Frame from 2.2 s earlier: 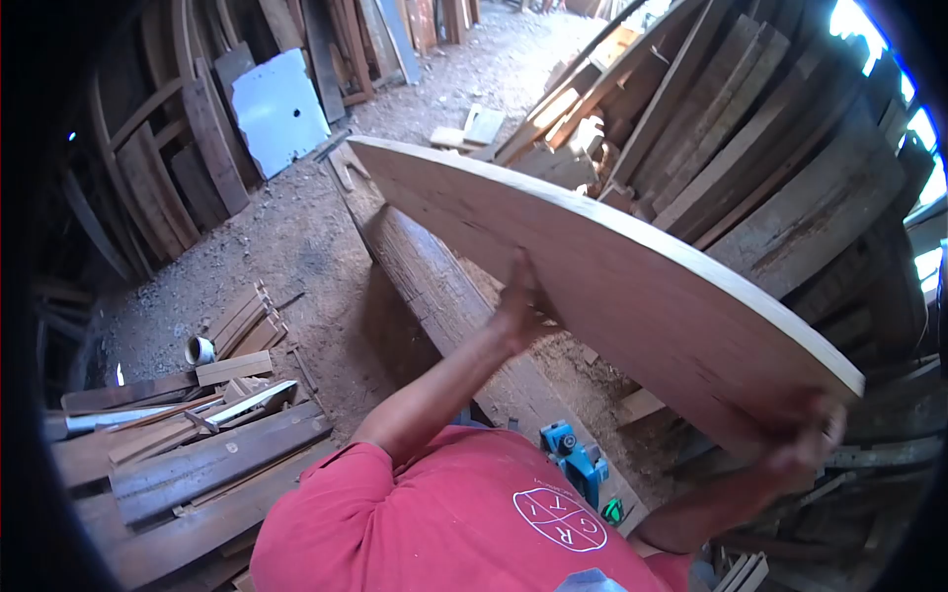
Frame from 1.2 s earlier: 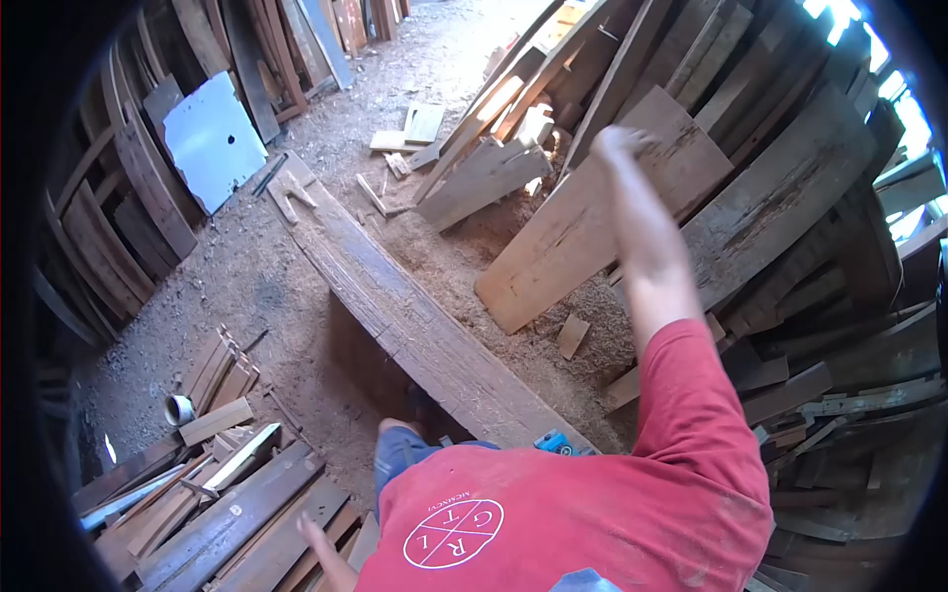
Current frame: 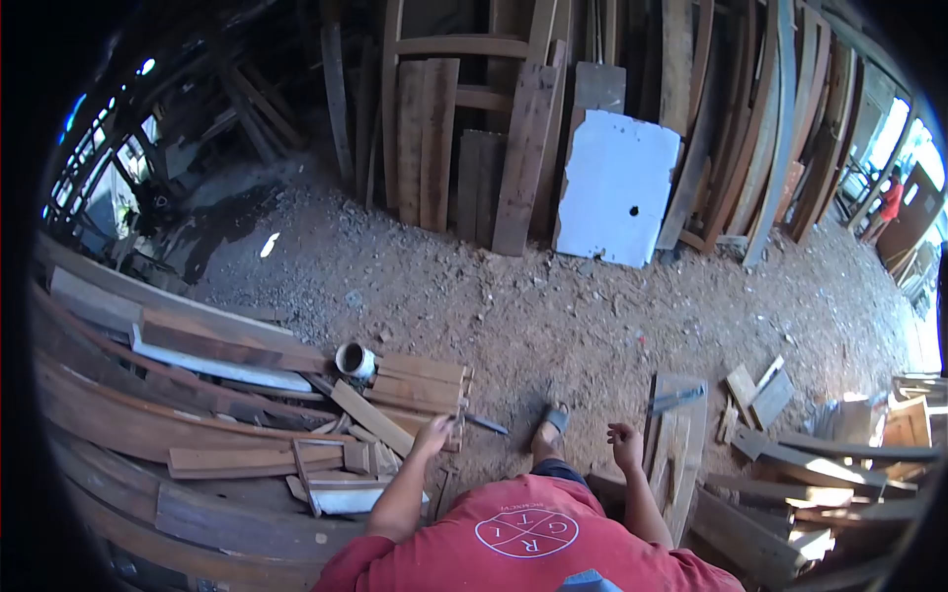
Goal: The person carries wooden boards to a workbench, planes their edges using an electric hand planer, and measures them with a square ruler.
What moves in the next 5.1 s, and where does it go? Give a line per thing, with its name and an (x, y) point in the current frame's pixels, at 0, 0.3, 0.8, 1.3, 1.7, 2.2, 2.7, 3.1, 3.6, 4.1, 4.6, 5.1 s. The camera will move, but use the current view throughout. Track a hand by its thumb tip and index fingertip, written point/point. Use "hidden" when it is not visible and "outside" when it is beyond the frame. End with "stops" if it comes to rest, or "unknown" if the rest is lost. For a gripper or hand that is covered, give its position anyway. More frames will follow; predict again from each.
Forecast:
reddish-brown board with dark streak: (437, 144) (437, 144) (437, 144) (437, 144) (437, 144) (447, 141) (452, 150) (447, 209) (461, 209) (458, 219) (439, 183) (385, 172)
long plank with holes and dark knots: (524, 158) (524, 158) (524, 158) (524, 158) (524, 158) (524, 158) (524, 158) (524, 158) (524, 158) (524, 158) (524, 158) (545, 152)
left hand: (452, 422)/(450, 416) (435, 463)/(436, 469) (445, 332)/(445, 338) (411, 237)/(414, 242) (384, 268)/(384, 277) (383, 236)/(381, 244) (370, 246)/(371, 255) (357, 261)/(360, 266) (388, 221)/(391, 228) (418, 161)/(425, 169) (413, 110)/(413, 110) (363, 101)/(374, 106)
right hand: (613, 433)/(609, 426) (589, 305)/(585, 302) (554, 266)/(558, 272) (549, 280)/(549, 284) (458, 89)/(462, 83) (442, 69)/(446, 57) (425, 82)/(431, 76) (423, 118)/(422, 109) (437, 129)/(439, 119) (442, 149)/(449, 144) (418, 106)/(429, 99) (549, 82)/(561, 92)

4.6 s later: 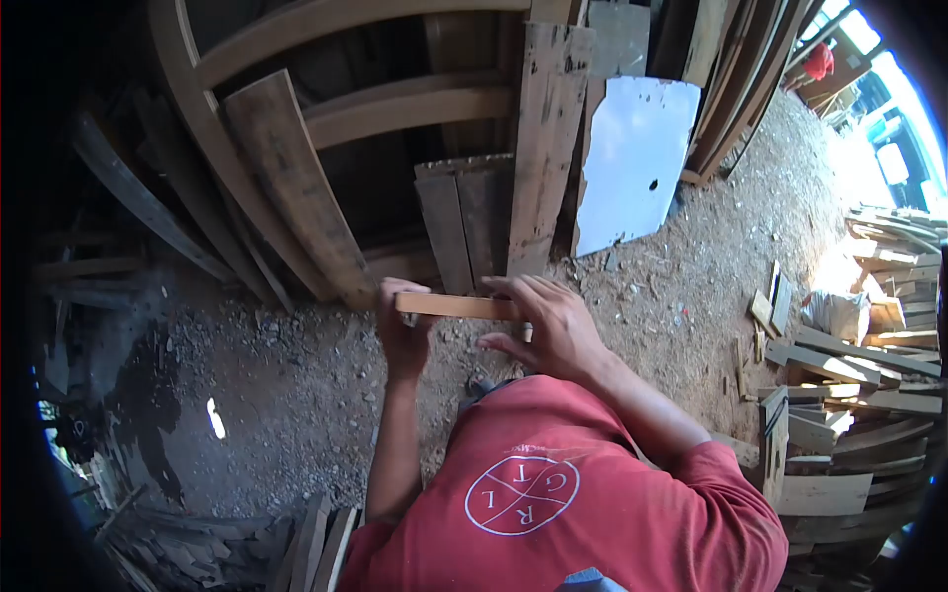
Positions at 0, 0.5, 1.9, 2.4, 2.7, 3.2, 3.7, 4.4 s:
reddish-brown board with dark streak: (456, 305) (342, 324) (316, 318) (327, 319) (321, 296) (344, 177) (372, 175) (372, 175)
long plank with holes and dark knots: (545, 148) (546, 138) (494, 129) (634, 202) (652, 232) (663, 319) (667, 417) (676, 442)
left hand: (443, 310)/(418, 288) (257, 328)/(275, 295) (221, 310)/(253, 279) (221, 330)/(251, 295) (221, 285)/(242, 251) (290, 108)/(274, 125) (414, 310)/(403, 306) (569, 351)/(565, 330)
right hand: (494, 328)/(504, 287) (564, 49)/(573, 58) (530, 78)/(530, 91) (715, 160)/(691, 140) (721, 188)/(708, 186) (748, 313)/(727, 294) (721, 514)/(745, 476) (714, 525)/(723, 495)

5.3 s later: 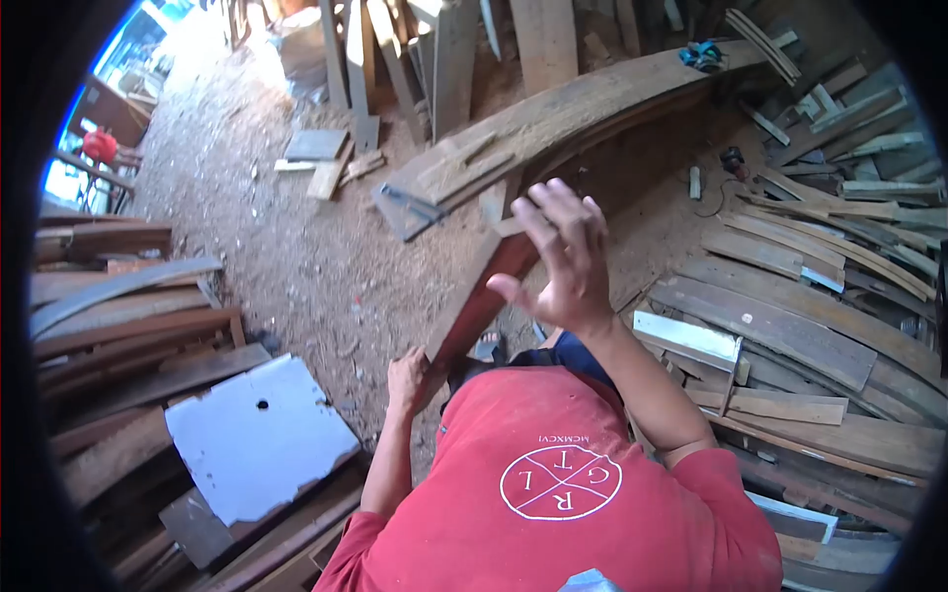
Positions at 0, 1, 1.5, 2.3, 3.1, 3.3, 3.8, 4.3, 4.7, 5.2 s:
long plank with holes and dark knots: (471, 303) (681, 53) (633, 42) (667, 54) (673, 50) (687, 49) outside stops
left hand: (439, 366)/(426, 359) (650, 92)/(636, 84) (636, 73)/(628, 71) (677, 69)/(669, 61) (688, 96)/(674, 87) (707, 103)/(693, 102) (726, 106)/(717, 110) stops
right hand: (495, 280)/(523, 201) (734, 57)/(727, 62) (696, 62)/(697, 51) (711, 63)/(709, 56) (711, 60)/(704, 54) (710, 60)/(707, 54) outside stops

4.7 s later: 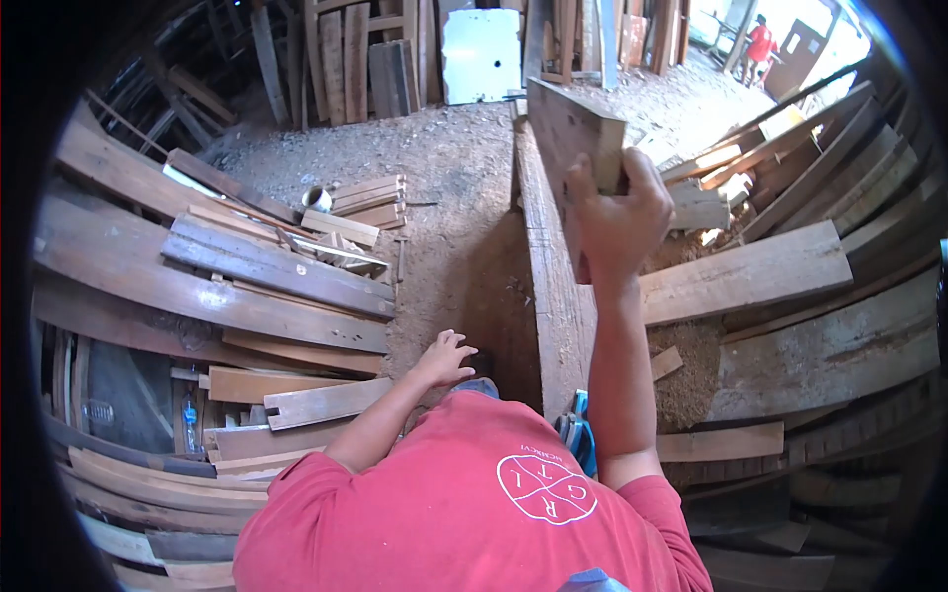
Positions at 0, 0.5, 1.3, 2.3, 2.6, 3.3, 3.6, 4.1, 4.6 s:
long plank with holes and dark knots: (572, 145) (583, 145) (566, 250) (577, 259) stops
blue electric hand planer: (578, 432) (578, 432) (578, 432) (589, 448) (588, 434) (571, 307) (579, 399) (568, 300) (572, 295)
right hand: (584, 165)/(609, 175) (587, 161)/(611, 177) (557, 386)/(575, 399) (582, 463)/(594, 467) (591, 464)/(615, 450) (582, 313)/(593, 297) (590, 430)/(606, 407) (582, 305)/(588, 296) (583, 311)/(594, 296)

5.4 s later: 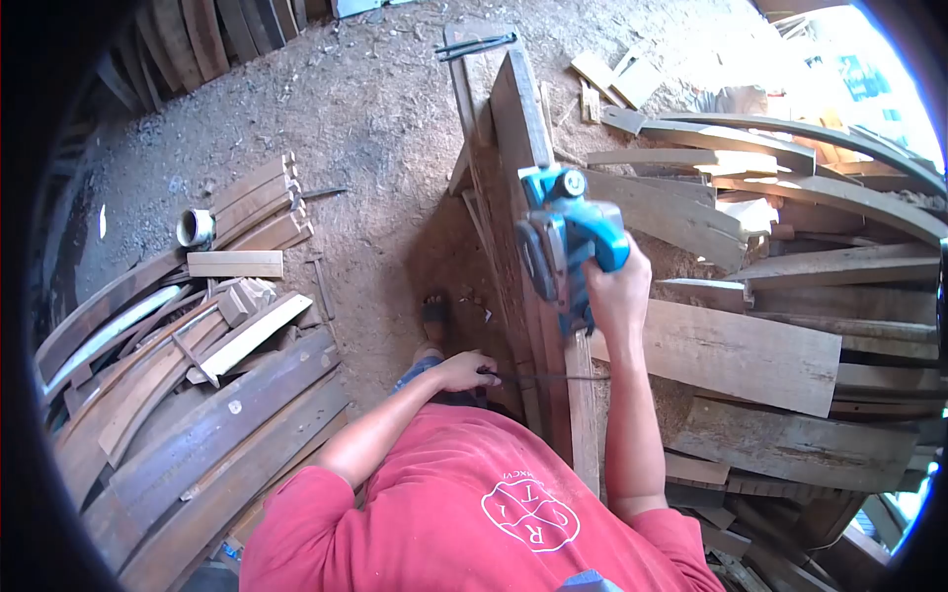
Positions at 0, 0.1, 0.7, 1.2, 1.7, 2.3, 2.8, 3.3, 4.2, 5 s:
long plank with holes and dark knots: (563, 348) (563, 348) (563, 348) (563, 348) (563, 348) (563, 348) (563, 348) (563, 348) (570, 392) (623, 494)
blue electric hand planer: (569, 240) (558, 182) (547, 135) (524, 65) (533, 72) (548, 133) (553, 133) (585, 501) (573, 567) (590, 567)
left hand: (499, 384)/(491, 376) (496, 366)/(489, 360) (476, 318)/(475, 311) (487, 269)/(484, 267) (484, 274)/(482, 274) (475, 327)/(475, 325) (460, 292)/(474, 310) (507, 477)/(500, 478) (583, 533)/(564, 511) outside
right hand: (592, 254)/(599, 232) (587, 190)/(588, 172) (577, 144)/(572, 129) (542, 54)/(549, 70) (549, 50)/(557, 65) (573, 140)/(575, 132) (558, 75)/(561, 81) (599, 516)/(609, 501) (574, 572)/(582, 566) (591, 572)/(595, 564)

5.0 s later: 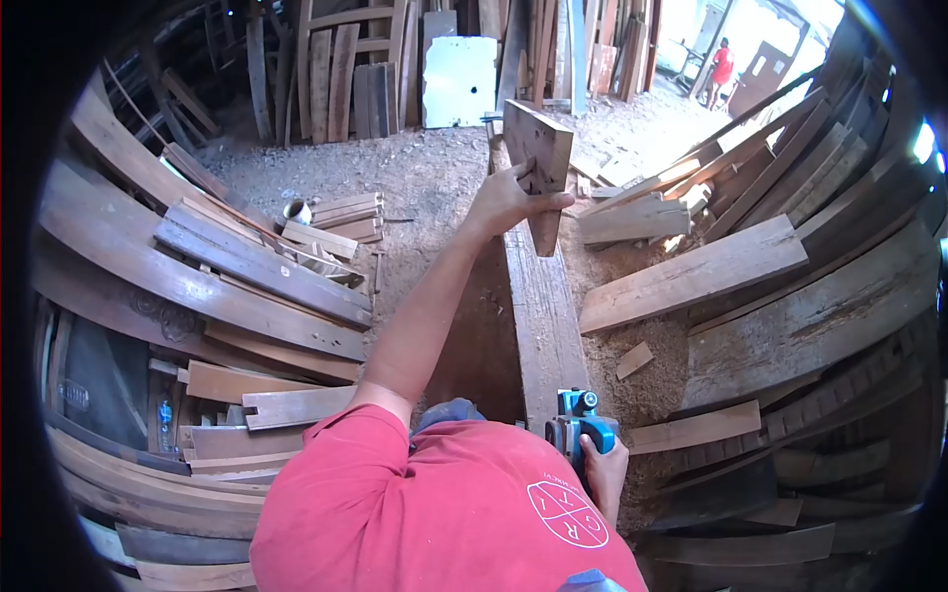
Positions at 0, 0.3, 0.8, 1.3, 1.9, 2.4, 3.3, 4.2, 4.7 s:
long plank with holes and dark knots: (539, 155) (535, 154) (523, 168) (513, 177) (532, 245) (547, 293) (555, 283) stops
blue electric hand planer: (581, 432) (578, 432) (584, 429) (584, 431) (606, 418) (576, 369) (568, 338) (528, 165) (514, 114)
left hand: (572, 204)/(529, 168) (563, 209)/(521, 168) (554, 212)/(523, 171) (557, 204)/(525, 165) (569, 358)/(546, 298) (544, 370)/(540, 325) (503, 406)/(511, 403) (500, 253)/(512, 244) (521, 229)/(545, 210)
right hand: (582, 438)/(590, 435) (582, 438)/(588, 438) (589, 432)/(594, 436) (589, 433)/(595, 438) (600, 435)/(615, 435) (581, 387)/(601, 365) (580, 353)/(587, 332) (538, 166)/(541, 161) (519, 101)/(522, 104)

